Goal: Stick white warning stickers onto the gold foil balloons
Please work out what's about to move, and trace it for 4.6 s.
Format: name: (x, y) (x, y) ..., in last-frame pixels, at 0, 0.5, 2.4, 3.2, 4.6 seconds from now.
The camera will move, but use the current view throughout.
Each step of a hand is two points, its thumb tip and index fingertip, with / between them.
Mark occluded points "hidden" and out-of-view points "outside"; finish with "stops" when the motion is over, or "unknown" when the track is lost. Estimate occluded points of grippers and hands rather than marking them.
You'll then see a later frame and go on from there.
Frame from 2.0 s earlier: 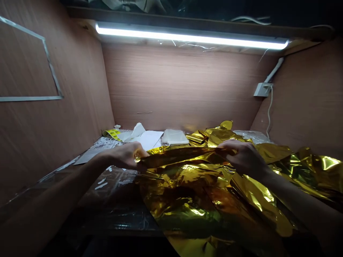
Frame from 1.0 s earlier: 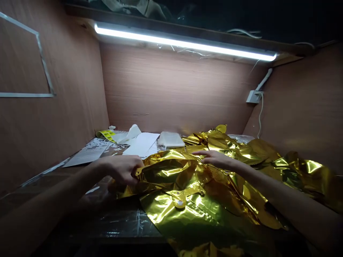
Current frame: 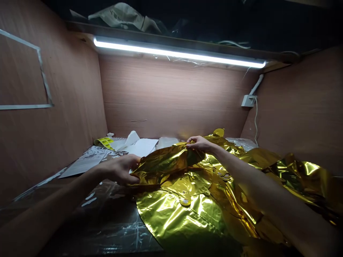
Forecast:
gold foil balloon: (163, 163) (173, 144) (149, 137) (157, 149) (177, 189)
left hand: (138, 182)/(141, 176) (140, 151)/(140, 132) (117, 131)/(118, 124) (134, 148)/(134, 143) (164, 212)/(171, 201)
right hand: (186, 147)/(188, 146) (208, 141)/(209, 141) (187, 145)/(188, 147) (178, 152)/(174, 150) (201, 193)/(186, 183)

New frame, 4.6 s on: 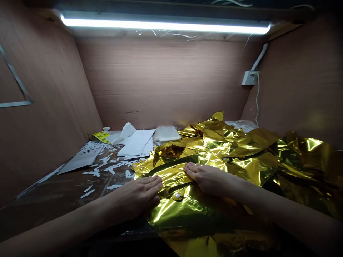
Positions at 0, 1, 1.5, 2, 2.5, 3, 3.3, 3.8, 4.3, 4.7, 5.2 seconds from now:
gold foil balloon: (173, 176) (175, 170) (174, 169) (175, 168) (172, 168) (164, 166) (165, 166) (174, 165) (175, 167) (171, 157) (170, 154)
left hand: (159, 198)/(166, 188) (156, 183)/(167, 182) (165, 187)/(167, 191) (162, 187)/(163, 192) (143, 187)/(156, 184) (137, 174)/(138, 162) (152, 172)/(157, 171) (154, 170)/(159, 176) (152, 175)/(157, 178) (152, 177)/(157, 172) (152, 167)/(156, 164)
right hand: (197, 178)/(183, 169) (196, 177)/(182, 167) (196, 179)/(182, 167) (181, 186)/(168, 176) (181, 191)/(169, 172) (180, 176)/(175, 177) (180, 178)/(174, 176) (187, 166)/(181, 150) (194, 162)/(188, 153) (195, 136)/(189, 131) (195, 143)/(195, 139)

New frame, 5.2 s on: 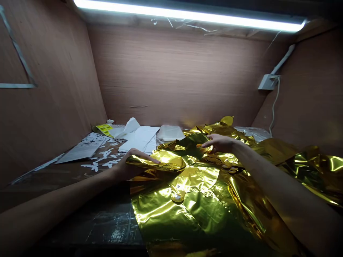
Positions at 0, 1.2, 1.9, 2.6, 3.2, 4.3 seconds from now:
gold foil balloon: (174, 156) (173, 161) (174, 160) (176, 159) (175, 162) (171, 176)
left hand: (154, 168)/(158, 165) (157, 183)/(163, 175) (158, 184)/(164, 175) (155, 187)/(164, 176) (155, 188)/(162, 177) (151, 193)/(160, 182)
right hand: (202, 146)/(202, 142) (182, 156)/(189, 156) (184, 149)/(188, 149) (182, 149)/(184, 150) (184, 150)/(185, 152) (187, 167)/(169, 170)

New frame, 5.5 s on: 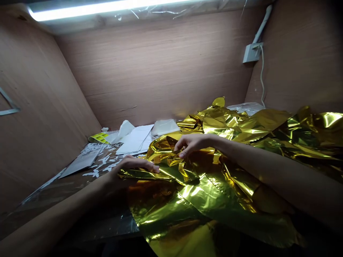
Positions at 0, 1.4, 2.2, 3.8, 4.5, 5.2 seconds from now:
gold foil balloon: (169, 168) (166, 169) (168, 162) (164, 144) (168, 153) (171, 159)
left hand: (146, 180)/(156, 172) (149, 186)/(156, 180) (146, 185)/(152, 180) (137, 147)/(133, 145) (151, 182)/(157, 180) (157, 186)/(166, 183)
right hand: (180, 158)/(180, 158) (170, 158)/(177, 156) (172, 137)/(170, 141) unknown

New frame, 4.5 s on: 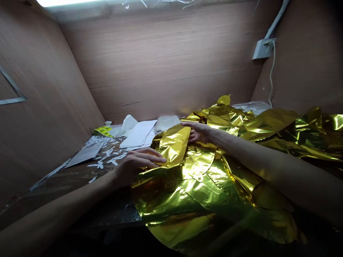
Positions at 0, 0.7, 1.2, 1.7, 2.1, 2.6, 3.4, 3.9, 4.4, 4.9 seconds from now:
gold foil balloon: (171, 148) (174, 154) (173, 154) (172, 153) (171, 150) (171, 155) (173, 154) (173, 152) (171, 155) (171, 157)
left hand: (156, 175)/(161, 173) (161, 179)/(170, 177) (161, 180)/(172, 179) (162, 180)/(169, 179) stops
right hand: (179, 125)/(181, 129) (181, 136)/(185, 131) (185, 139)/(183, 135) (175, 142)/(179, 137) (178, 139)/(179, 137) (179, 145)/(180, 140) (180, 139)/(184, 139) (176, 137)/(184, 136) (179, 138)/(179, 139) (181, 145)/(171, 149)

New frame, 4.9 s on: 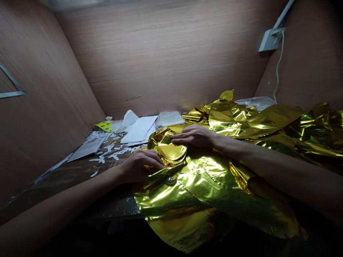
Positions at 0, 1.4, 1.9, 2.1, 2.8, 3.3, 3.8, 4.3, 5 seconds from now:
gold foil balloon: (171, 152) (174, 149) (179, 151) (178, 150) (171, 150) (172, 152) stops
left hand: (163, 174)/(168, 173) (181, 145)/(163, 148) (179, 151)/(181, 150) (175, 154)/(184, 154) (171, 156)/(171, 143) (168, 154)/(167, 157) (161, 160)/(165, 165) (175, 169)/(169, 171) (172, 156)/(163, 167)
right hand: (182, 140)/(172, 145) (178, 150)/(175, 140) (179, 151)/(181, 143) (182, 146)/(178, 142) (186, 151)/(174, 151) (183, 155)/(179, 150) (183, 153)/(182, 155) (175, 156)/(172, 151) (178, 153)/(177, 152)

